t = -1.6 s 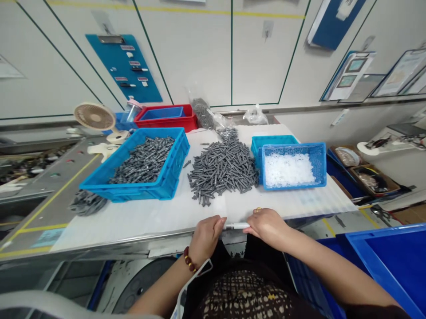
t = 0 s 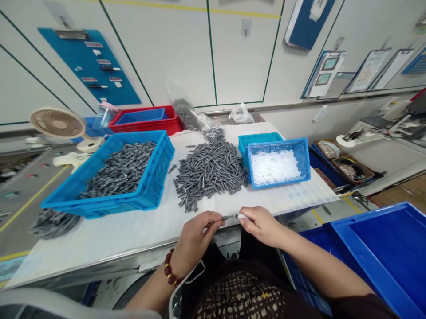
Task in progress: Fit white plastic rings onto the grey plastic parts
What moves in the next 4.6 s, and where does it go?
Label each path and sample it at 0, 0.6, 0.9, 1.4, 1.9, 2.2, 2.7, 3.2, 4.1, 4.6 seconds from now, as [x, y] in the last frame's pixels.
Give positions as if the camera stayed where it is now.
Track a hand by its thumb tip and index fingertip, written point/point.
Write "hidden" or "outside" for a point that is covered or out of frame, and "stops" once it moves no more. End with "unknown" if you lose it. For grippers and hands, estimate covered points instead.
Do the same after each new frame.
white pen-shaped ring fitting tool: [242, 217] [237, 228] [238, 227] [238, 228] [239, 227] [241, 223] [242, 210] [242, 211] [238, 224] [238, 224]
grey plastic part: [223, 219] [228, 230] [228, 229] [229, 229] [228, 228] [227, 226] hidden hidden hidden hidden
grey plastic part: hidden hidden hidden hidden hidden hidden hidden [219, 203] [226, 223] [227, 224]
left hand: [219, 221]/[221, 221] [228, 231]/[230, 233] [228, 231]/[232, 228] [227, 231]/[232, 228] [227, 230]/[231, 229] [223, 229]/[227, 228] [209, 195]/[210, 197] [216, 204]/[218, 199] [229, 225]/[232, 226] [228, 225]/[233, 226]
right hand: [240, 219]/[248, 226] [236, 231]/[241, 229] [234, 231]/[241, 230] [237, 231]/[241, 232] [233, 230]/[241, 232] [235, 225]/[243, 228] [242, 212]/[242, 216] [243, 214]/[244, 218] [235, 226]/[240, 227] [240, 227]/[239, 229]

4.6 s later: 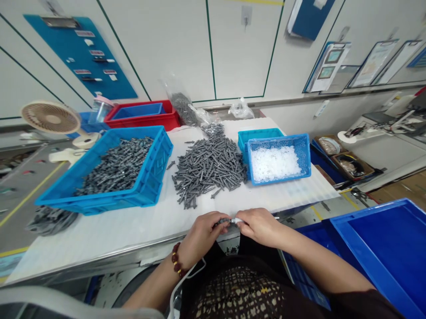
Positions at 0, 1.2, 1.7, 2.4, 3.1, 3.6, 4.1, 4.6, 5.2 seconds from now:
white pen-shaped ring fitting tool: [237, 221] [242, 205] [240, 209] [237, 221] [237, 220] [239, 222] [241, 207] [240, 208] [236, 213]
grey plastic part: hidden [217, 192] [225, 209] [226, 222] [226, 221] [227, 223] hidden hidden hidden
grey plastic part: hidden hidden hidden hidden hidden hidden hidden [213, 198] [223, 215]
left hand: [227, 222]/[232, 223] [216, 194]/[213, 198] [221, 209]/[227, 208] [227, 223]/[231, 222] [226, 221]/[231, 221] [227, 223]/[232, 222] [211, 192]/[207, 198] [206, 197]/[212, 193] [215, 218]/[224, 215]
right hand: [239, 223]/[238, 225] [242, 208]/[240, 210] [242, 210]/[243, 215] [234, 223]/[239, 226] [239, 224]/[238, 227] [233, 225]/[240, 225] [242, 211]/[236, 208] [243, 211]/[238, 212] [238, 216]/[238, 219]

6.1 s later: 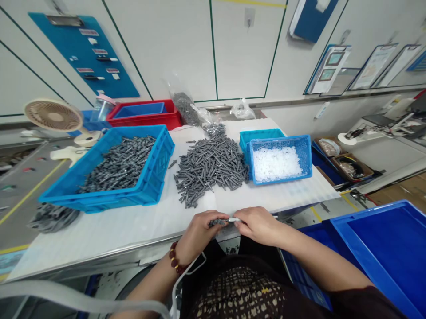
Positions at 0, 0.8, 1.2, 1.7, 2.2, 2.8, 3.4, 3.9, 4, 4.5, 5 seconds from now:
white pen-shaped ring fitting tool: [235, 220] [236, 222] [237, 222] [238, 214] [239, 210] [239, 211] [239, 207] [240, 207] [240, 207] [241, 209] [251, 194]
grey plastic part: [224, 221] [224, 221] [225, 223] [228, 214] [228, 207] [230, 209] [231, 204] [232, 206] [230, 209] [229, 207] hidden
left hand: [222, 222]/[229, 220] [222, 223]/[229, 222] [223, 224]/[229, 222] [221, 217]/[225, 214] [218, 220]/[229, 212] [220, 221]/[231, 212] [227, 219]/[232, 211] [222, 220]/[231, 214] [218, 218]/[229, 214] [224, 209]/[219, 212] [236, 191]/[234, 192]
right hand: [235, 223]/[236, 224] [237, 224]/[238, 227] [232, 225]/[240, 226] [232, 216]/[227, 210] [232, 209]/[230, 210] [232, 211]/[227, 211] [233, 207]/[235, 213] [233, 209]/[235, 213] [234, 210]/[232, 211] [235, 213]/[233, 212] [251, 196]/[245, 195]

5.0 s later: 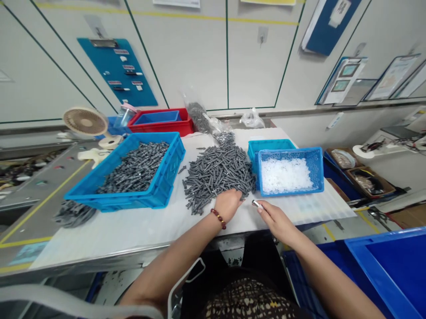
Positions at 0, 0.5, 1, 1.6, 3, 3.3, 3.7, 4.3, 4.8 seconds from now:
white pen-shaped ring fitting tool: [258, 205] [253, 208] [245, 222] [240, 234] [245, 233] [246, 221] [241, 224] [239, 226] [233, 227]
grey plastic part: [241, 198] [231, 207] [226, 221] [227, 234] [230, 233] [202, 211] hidden hidden hidden
left hand: [242, 200]/[241, 201] [231, 204]/[231, 204] [224, 223]/[223, 223] [231, 238]/[232, 239] [231, 235]/[234, 234] [199, 211]/[202, 211] [143, 157]/[123, 142] [224, 222]/[221, 233] [226, 226]/[221, 229]
right hand: [258, 207]/[251, 206] [255, 211]/[254, 217] [247, 223]/[248, 230] [240, 237]/[244, 239] [237, 236]/[247, 236] [244, 224]/[242, 226] [240, 227]/[234, 221] [241, 234]/[249, 233] [233, 236]/[242, 233]

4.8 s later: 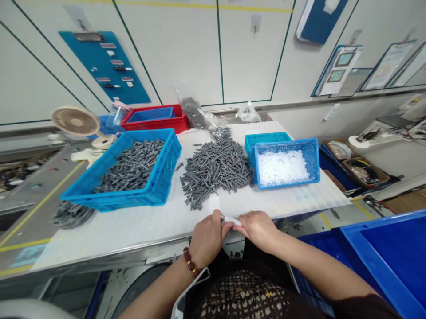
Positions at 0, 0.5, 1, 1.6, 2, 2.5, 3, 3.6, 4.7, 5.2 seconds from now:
white pen-shaped ring fitting tool: [232, 221] [239, 208] [244, 210] [242, 224] [241, 226] [241, 225] [243, 222] [247, 210] [239, 226] [240, 226]
grey plastic part: hidden hidden [226, 200] [232, 225] [231, 226] [233, 226] [232, 223] hidden hidden hidden
left hand: [225, 220]/[221, 223] [214, 195]/[218, 192] [220, 203]/[226, 199] [229, 228]/[232, 228] [232, 228]/[236, 225] [231, 229]/[236, 227] [228, 229]/[232, 226] [222, 183]/[223, 188] [232, 229]/[232, 232] [231, 228]/[236, 227]
right hand: [232, 229]/[242, 226] [239, 214]/[233, 214] [242, 212]/[244, 219] [241, 227]/[245, 226] [238, 229]/[243, 226] [241, 229]/[244, 229] [240, 225]/[246, 225] [247, 213]/[246, 214] [240, 231]/[242, 230] [243, 229]/[242, 231]

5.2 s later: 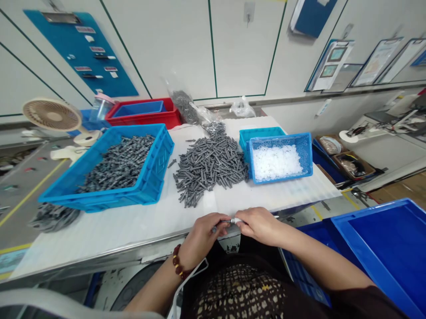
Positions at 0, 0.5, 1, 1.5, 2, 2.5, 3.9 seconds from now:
white pen-shaped ring fitting tool: [236, 221] [239, 221] [244, 205] [246, 204] [243, 210] [236, 219] [244, 215]
left hand: [227, 223]/[231, 222] [228, 223]/[232, 223] [219, 192]/[217, 196] [220, 183]/[224, 183] [223, 213]/[227, 212] [229, 221]/[231, 221] [226, 216]/[228, 211]
right hand: [239, 224]/[238, 225] [234, 224]/[241, 224] [244, 208]/[243, 212] [247, 206]/[245, 211] [245, 212]/[246, 217] [236, 223]/[239, 224] [240, 217]/[245, 220]

